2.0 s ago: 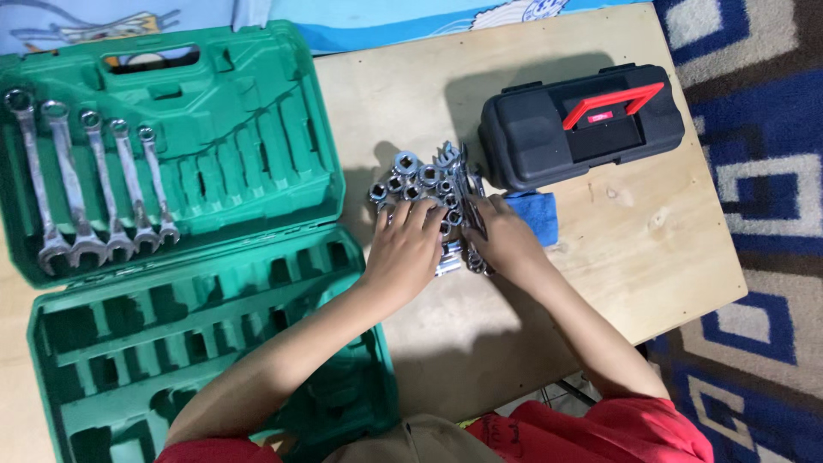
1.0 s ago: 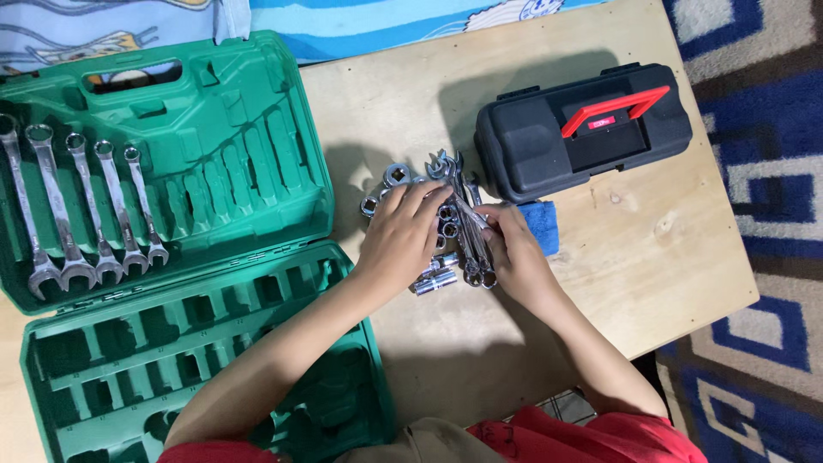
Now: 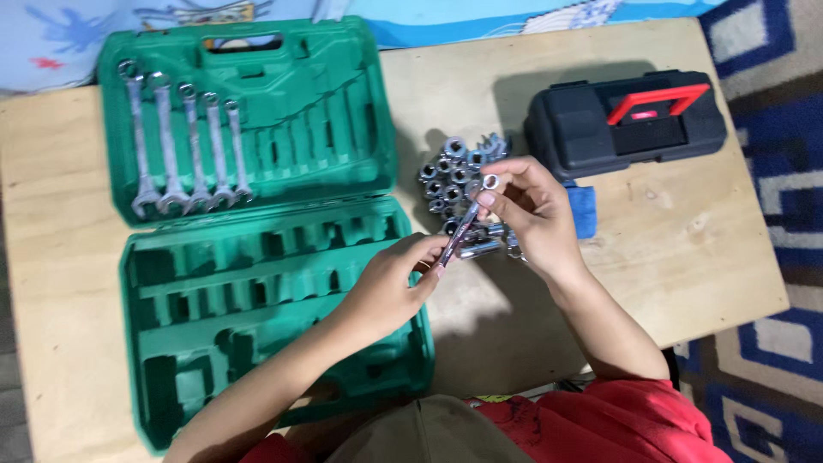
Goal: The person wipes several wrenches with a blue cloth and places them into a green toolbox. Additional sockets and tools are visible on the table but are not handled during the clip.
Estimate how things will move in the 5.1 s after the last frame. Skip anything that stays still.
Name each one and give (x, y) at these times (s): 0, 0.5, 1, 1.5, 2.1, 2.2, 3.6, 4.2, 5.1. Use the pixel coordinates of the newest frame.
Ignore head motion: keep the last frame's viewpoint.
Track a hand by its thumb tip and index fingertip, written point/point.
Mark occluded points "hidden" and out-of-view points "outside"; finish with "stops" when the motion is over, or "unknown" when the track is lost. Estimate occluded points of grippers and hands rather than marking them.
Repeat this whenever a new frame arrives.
small silver combination wrench: (463, 228) (323, 223) (242, 169) (248, 149) (250, 154) (251, 154) (243, 147) stops
left hand: (441, 271)/(448, 241) (323, 268)/(312, 230) (254, 214)/(236, 177) (258, 188)/(243, 159) (255, 187)/(245, 163) (254, 187)/(245, 162) (454, 214)/(452, 207) (502, 148)/(506, 135) (512, 136)/(510, 118)
right hand: (484, 198)/(486, 175) (334, 194)/(322, 173) (247, 144)/(239, 127) (249, 127)/(243, 116) (254, 132)/(252, 118) (256, 132)/(255, 117) (526, 207)/(528, 178) (503, 221)/(520, 174) (522, 221)/(528, 184)

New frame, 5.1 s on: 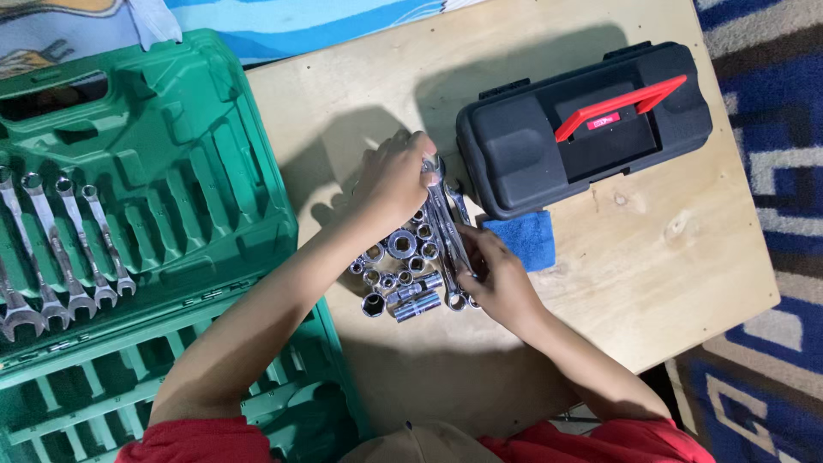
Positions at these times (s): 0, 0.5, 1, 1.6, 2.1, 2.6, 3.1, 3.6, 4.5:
long silver combination wrench: (447, 229) (436, 227) (385, 307) (200, 318) (143, 251) (190, 186) (207, 187) (208, 188) (192, 191)
left hand: (434, 171)/(429, 149) (385, 195)/(383, 183) (337, 383)/(328, 369) (225, 390)/(210, 376) (180, 318)/(149, 278) (212, 252)/(183, 206) (219, 239)/(204, 207) (215, 250)/(201, 207) (235, 272)/(231, 245)
right hand: (459, 269)/(460, 225) (488, 267)/(485, 241) (419, 273)/(412, 253) (183, 276)/(158, 245) (118, 209)/(88, 181) (176, 142)/(163, 123) (190, 150)/(187, 129) (193, 151)/(192, 128) (319, 195)/(318, 175)

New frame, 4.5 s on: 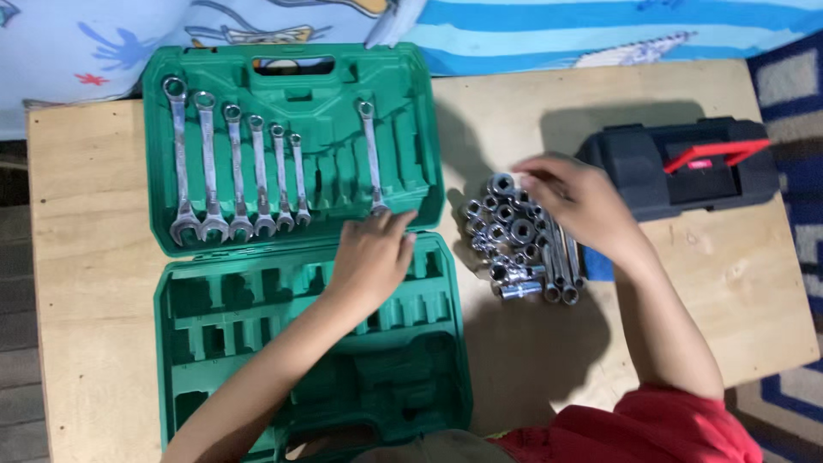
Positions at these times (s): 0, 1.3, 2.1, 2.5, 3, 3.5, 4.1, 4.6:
medium silver combination wrench: hidden hidden hidden (569, 260) (585, 252) (479, 288) (356, 314) (337, 215)
left hand: (411, 238)/(411, 215) (539, 306)/(545, 278) (534, 313)/(548, 290) (554, 317)/(554, 292) (540, 308)/(541, 303) (420, 272)/(423, 275) (360, 324)/(359, 322) (339, 258)/(321, 228)
right hand: (523, 185)/(519, 170) (547, 241)/(552, 214) (557, 255)/(562, 215) (574, 248)/(569, 211) (603, 247)/(619, 207) (523, 317)/(515, 297) (377, 307)/(364, 258) (343, 179)/(329, 166)

